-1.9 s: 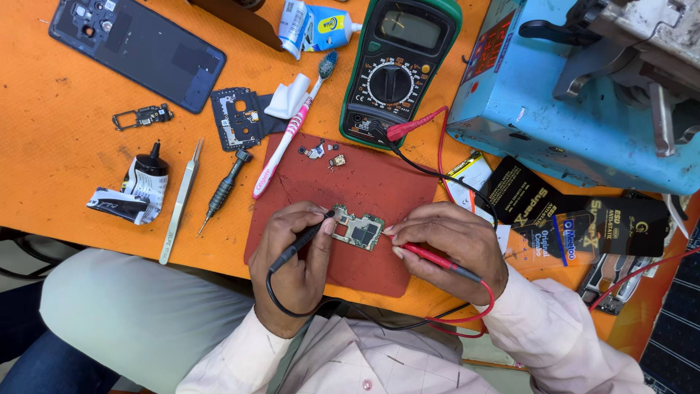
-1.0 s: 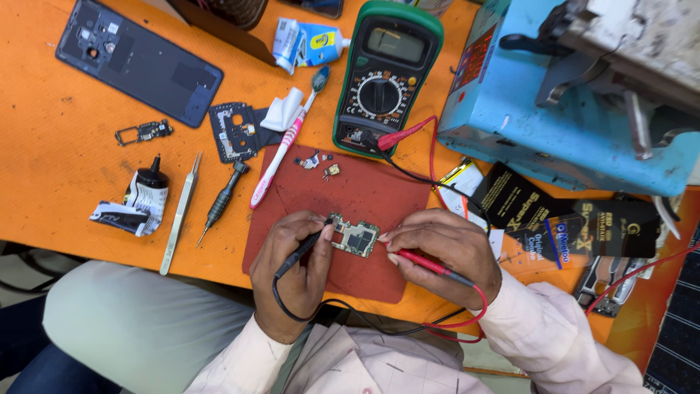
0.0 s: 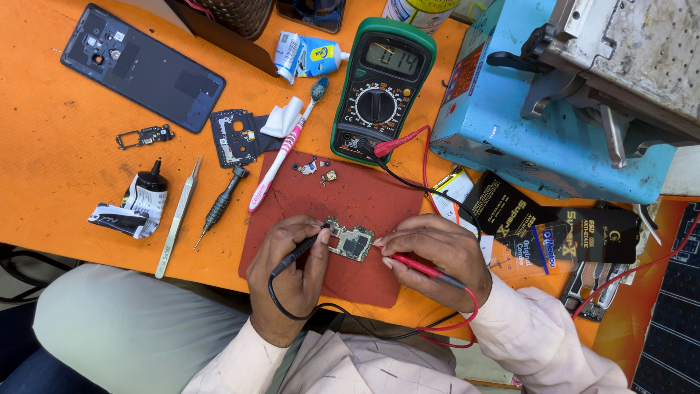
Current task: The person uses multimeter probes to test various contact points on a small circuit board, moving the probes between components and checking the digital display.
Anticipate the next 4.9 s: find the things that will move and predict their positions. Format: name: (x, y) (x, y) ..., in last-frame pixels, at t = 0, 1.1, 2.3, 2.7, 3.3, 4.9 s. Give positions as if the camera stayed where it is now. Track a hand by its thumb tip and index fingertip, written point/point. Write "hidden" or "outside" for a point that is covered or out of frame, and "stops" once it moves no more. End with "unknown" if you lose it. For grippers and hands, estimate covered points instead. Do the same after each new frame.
black multimeter probe: (297, 252) (296, 252) (289, 251) (287, 252) (291, 251) (289, 269)
left hand: (325, 236)/(311, 231) (325, 235)/(311, 232) (319, 233)/(305, 230) (319, 233)/(304, 231) (320, 233)/(305, 231) (319, 240)/(302, 243)

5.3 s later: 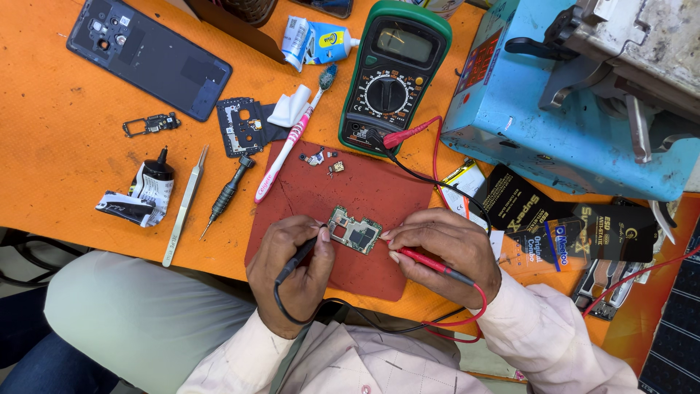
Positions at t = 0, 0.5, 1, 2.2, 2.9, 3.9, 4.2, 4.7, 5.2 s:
black multimeter probe: (297, 257) (299, 254) (301, 255) (302, 278) (320, 291) (323, 287) (328, 283) (330, 283) (322, 281)
left hand: (326, 231)/(310, 232) (328, 231)/(312, 232) (331, 231)/(313, 233) (338, 260)/(323, 247) (349, 263)/(341, 257) (352, 261)/(343, 255) (354, 263)/(344, 255) (353, 263)/(344, 255) (349, 258)/(338, 253)

